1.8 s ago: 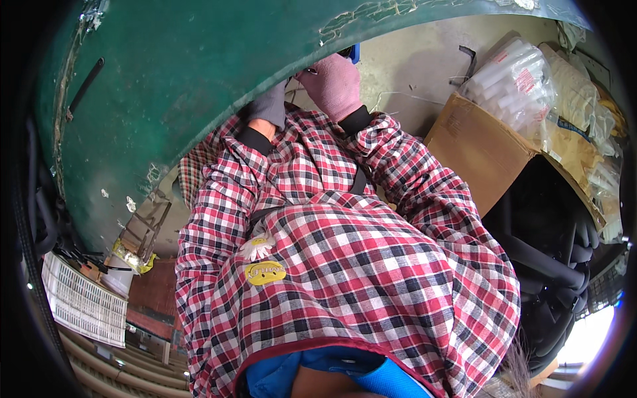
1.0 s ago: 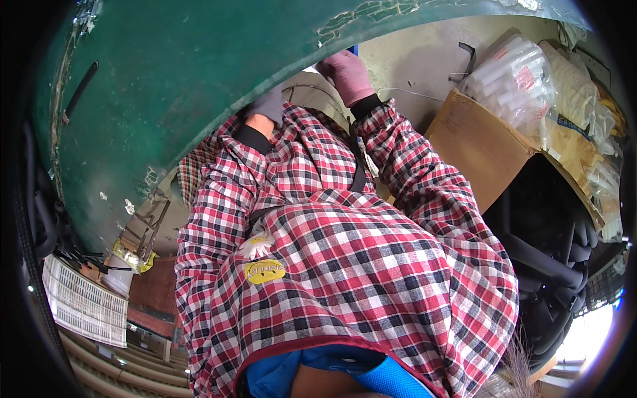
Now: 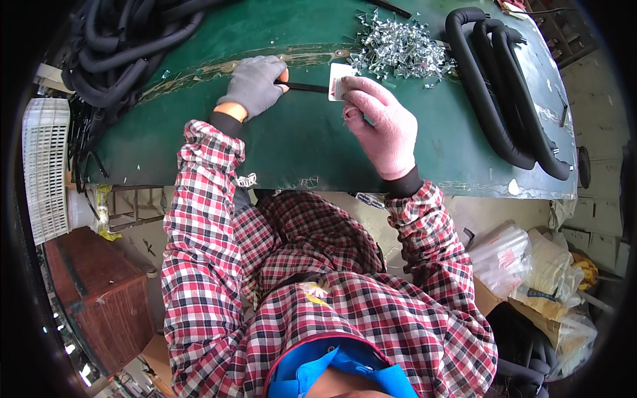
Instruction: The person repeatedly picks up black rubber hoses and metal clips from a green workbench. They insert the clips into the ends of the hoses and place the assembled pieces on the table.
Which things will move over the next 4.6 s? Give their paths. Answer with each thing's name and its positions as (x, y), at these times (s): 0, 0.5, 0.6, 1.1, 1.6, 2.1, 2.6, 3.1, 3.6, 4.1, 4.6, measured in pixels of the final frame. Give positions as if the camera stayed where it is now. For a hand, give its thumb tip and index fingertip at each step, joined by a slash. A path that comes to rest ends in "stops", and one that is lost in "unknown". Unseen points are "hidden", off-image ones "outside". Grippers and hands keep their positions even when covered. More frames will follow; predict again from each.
flat black metal tool: (294, 87) (305, 88) (299, 91) (281, 97) (277, 115) (294, 97) (283, 117) (283, 124) (283, 123) (283, 121) (290, 120)
white label sticker: (340, 82) (312, 83) (307, 87) (294, 96) (290, 116) (310, 104) (289, 101) (291, 113) (298, 117) (297, 122) (302, 129)
left hand: (282, 87)/(279, 78) (296, 95)/(304, 77) (290, 94)/(298, 73) (274, 95)/(275, 72) (270, 115)/(270, 76) (256, 108)/(252, 78) (280, 110)/(287, 103) (282, 122)/(286, 110) (284, 122)/(291, 117) (285, 115)/(292, 113) (291, 119)/(299, 117)
right hand: (346, 108)/(347, 99) (334, 109)/(326, 98) (329, 110)/(317, 96) (318, 105)/(314, 84) (303, 118)/(288, 99) (319, 111)/(319, 102) (297, 125)/(310, 77) (309, 126)/(309, 108) (319, 124)/(320, 124) (316, 127)/(318, 119) (323, 128)/(317, 152)

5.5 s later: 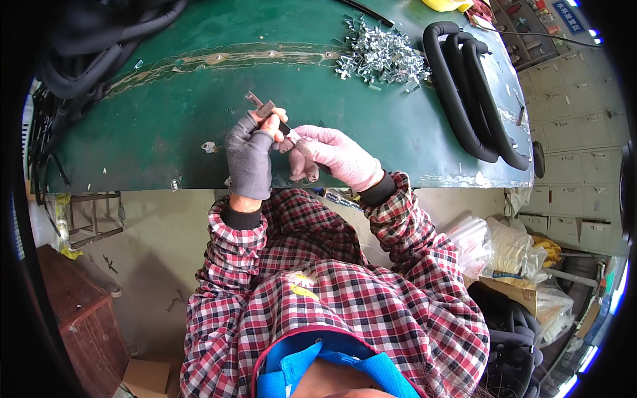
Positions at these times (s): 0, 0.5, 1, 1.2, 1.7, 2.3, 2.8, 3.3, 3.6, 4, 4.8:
flat black metal tool: (287, 130) (353, 105) hidden hidden hidden (369, 115) stops
white label sticker: (294, 137) (362, 105) hidden hidden hidden (375, 116) stops
black padded U-shaped hose: hidden hidden hidden hidden hidden (194, 76) (222, 73) stops
black padded U-shaped hose: hidden hidden hidden hidden hidden (189, 138) (156, 155) (94, 318) (199, 206) (229, 146) (126, 327)
small metal spring clip: hidden hidden hidden hidden hidden hidden hidden hidden hidden (382, 91) (231, 203)
left hand: (271, 113)/(279, 106) (214, 150)/(214, 138) (228, 163)/(224, 155) (233, 165)/(228, 158) (214, 149)/(204, 137) (181, 91)/(167, 79) (129, 103)/(141, 90) (61, 286)/(47, 261) (147, 184)/(119, 180) (263, 204)/(238, 171) (174, 293)/(137, 279)
right hand: (299, 137)/(289, 153) (366, 105)/(370, 87) outside unknown

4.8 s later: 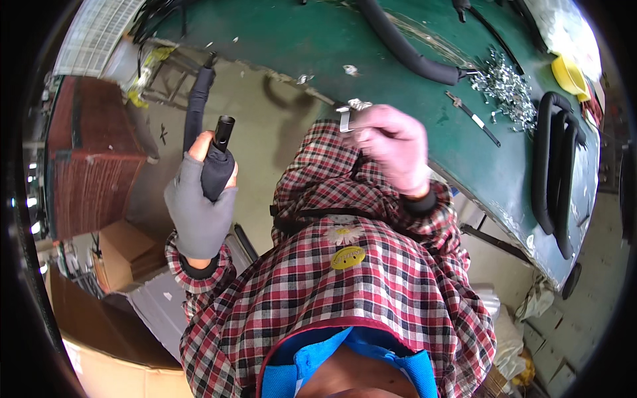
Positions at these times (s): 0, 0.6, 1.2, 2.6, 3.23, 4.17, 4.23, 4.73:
flat black metal tool: (474, 117) (474, 117) (474, 117) (474, 117) (465, 152) (391, 128) (392, 134) (387, 137)
white label sticker: (478, 121) (478, 121) (478, 121) (478, 121) (469, 154) hidden hidden hidden
black padded U-shaped hose: (193, 134) (267, 68) (304, 87) (366, 93) (357, 76) (325, 97) (325, 103) (326, 110)
small metal spring clip: (345, 119) (314, 145) (335, 138) hidden (360, 122) (373, 133) (374, 138) (376, 141)
left hand: (233, 166)/(212, 130) (312, 151)/(297, 130) (331, 156)/(318, 124) (358, 153)/(358, 129) (349, 139)/(352, 119) (354, 154)/(361, 129) (355, 157)/(362, 132) (352, 157)/(365, 133)
right hand: (358, 135)/(355, 127) (317, 149)/(313, 141) (335, 140)/(327, 135) (380, 126)/(356, 118) (471, 156)/(470, 149) (398, 134)/(398, 132) (399, 136)/(401, 133) (397, 141)/(397, 135)

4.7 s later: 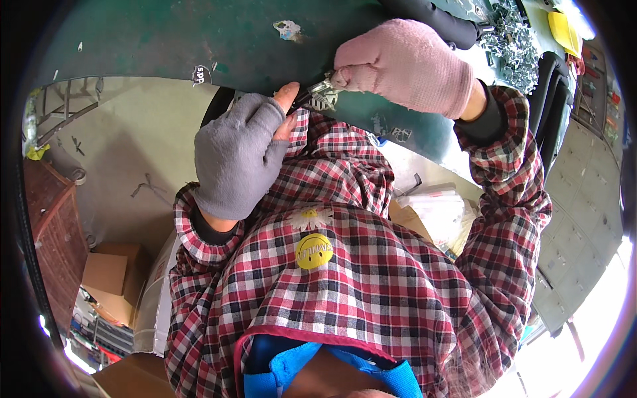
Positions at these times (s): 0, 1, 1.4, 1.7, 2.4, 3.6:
flat black metal tool: (328, 83) (409, 25) stops
black padded U-shaped hose: (219, 105) (148, 225) (212, 192) (251, 105) (218, 116) (232, 118)
small metal spring clip: hidden hidden hidden hidden (464, 57) (269, 88)
left hand: (282, 117)/(296, 82) (92, 242)/(78, 223) (98, 185)/(94, 174) (256, 116)/(242, 68) (230, 121)/(223, 80) (262, 116)/(235, 83)
right hand: (343, 84)/(342, 73) (350, 79)/(354, 50) (276, 168)/(233, 144) (236, 167)/(226, 134) (463, 65)/(465, 64) (276, 94)/(266, 84)

